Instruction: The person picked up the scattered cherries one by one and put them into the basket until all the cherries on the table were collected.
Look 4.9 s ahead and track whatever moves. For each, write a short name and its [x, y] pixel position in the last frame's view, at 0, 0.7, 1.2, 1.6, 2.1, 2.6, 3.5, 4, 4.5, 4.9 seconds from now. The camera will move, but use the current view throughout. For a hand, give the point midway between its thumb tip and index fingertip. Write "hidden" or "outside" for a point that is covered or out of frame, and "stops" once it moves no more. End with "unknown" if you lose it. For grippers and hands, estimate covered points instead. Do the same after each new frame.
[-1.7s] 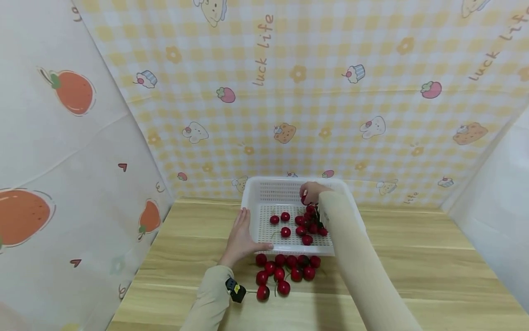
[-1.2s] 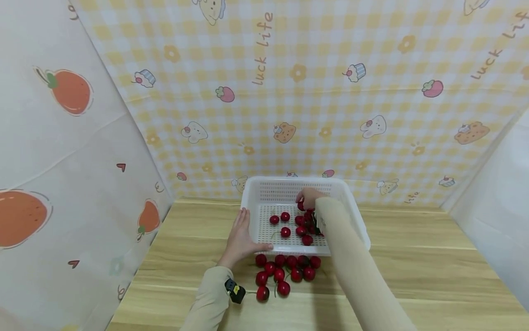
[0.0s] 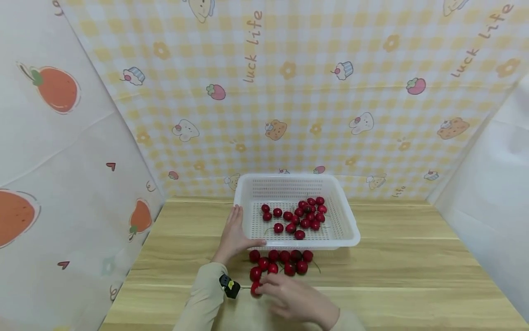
red cherry: [256, 289] [257, 289] [257, 292] [264, 290] [287, 232] [292, 183] [289, 198] stops
right hand: [259, 303] [251, 304] [251, 300] [259, 297] [282, 240] [288, 186] [286, 202] [280, 190] [268, 239] [268, 294]

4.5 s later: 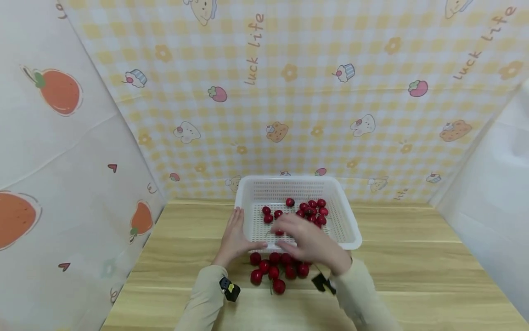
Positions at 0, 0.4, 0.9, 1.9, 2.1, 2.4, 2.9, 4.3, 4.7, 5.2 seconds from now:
red cherry: [279, 287] [278, 288] [278, 288] [280, 287] [280, 283] [283, 263] [287, 226] [258, 220] stops
right hand: [269, 241] [269, 297] [271, 300] [274, 294] [276, 290] [280, 281] [278, 231] [249, 207] [259, 231] [277, 300]

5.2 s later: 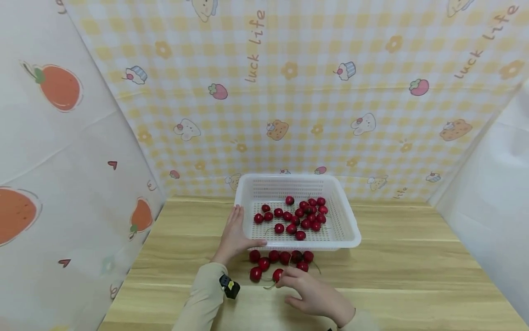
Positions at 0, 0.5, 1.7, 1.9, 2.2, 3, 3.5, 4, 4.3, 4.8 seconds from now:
red cherry: [278, 275] [278, 275] [280, 280] [286, 272] [298, 246] [304, 186] [297, 197] [293, 205] stops
right hand: [277, 298] [274, 292] [273, 288] [279, 279] [291, 252] [298, 189] [294, 201] [288, 201] [279, 189] [287, 270]

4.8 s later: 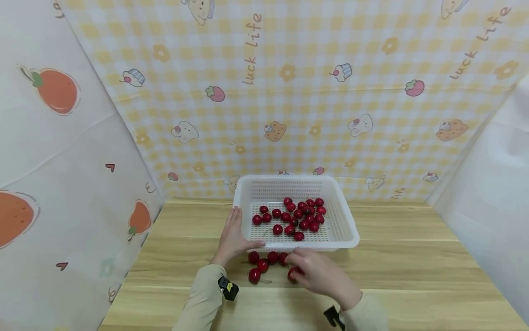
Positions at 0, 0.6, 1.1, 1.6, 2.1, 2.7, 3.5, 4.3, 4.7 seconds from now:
red cherry: [293, 275] [293, 277] [295, 279] [299, 276] [290, 233] [263, 213] [265, 224] stops
right hand: [285, 271] [287, 286] [293, 285] [294, 283] [285, 239] [261, 217] [260, 219] [297, 277] [302, 277]

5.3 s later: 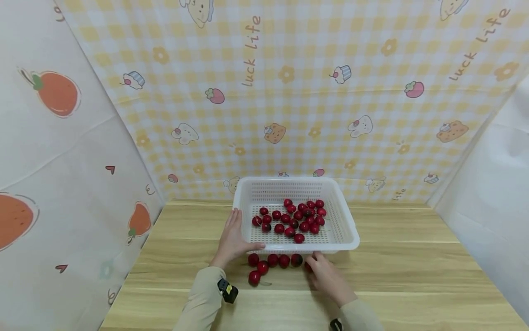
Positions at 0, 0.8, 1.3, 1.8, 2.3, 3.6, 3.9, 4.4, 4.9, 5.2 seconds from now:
red cherry: [309, 268] [318, 271] [317, 228] [292, 195] [284, 203] [281, 209] stops
dark red cherry: [297, 260] [297, 260] [297, 260] [297, 260] [297, 260] hidden [294, 269] [295, 272] [297, 274] [299, 278]
right hand: [306, 270] [313, 277] [312, 234] [289, 198] [281, 206] [287, 282] [287, 281] [290, 277] [293, 280] [295, 284]

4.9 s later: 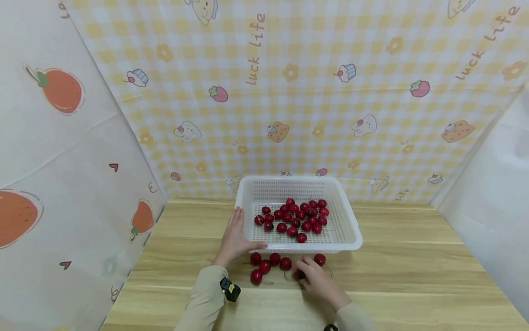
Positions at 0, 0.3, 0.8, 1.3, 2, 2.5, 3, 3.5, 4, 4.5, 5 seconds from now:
dark red cherry: [300, 274] [302, 278] [301, 265] [283, 295] [287, 308] [285, 240] [258, 205] [251, 211] [267, 242] stops
right hand: [296, 280] [298, 284] [297, 271] [282, 289] [281, 317] [274, 252] [253, 216] [247, 220] [242, 214] [298, 270] [312, 272]

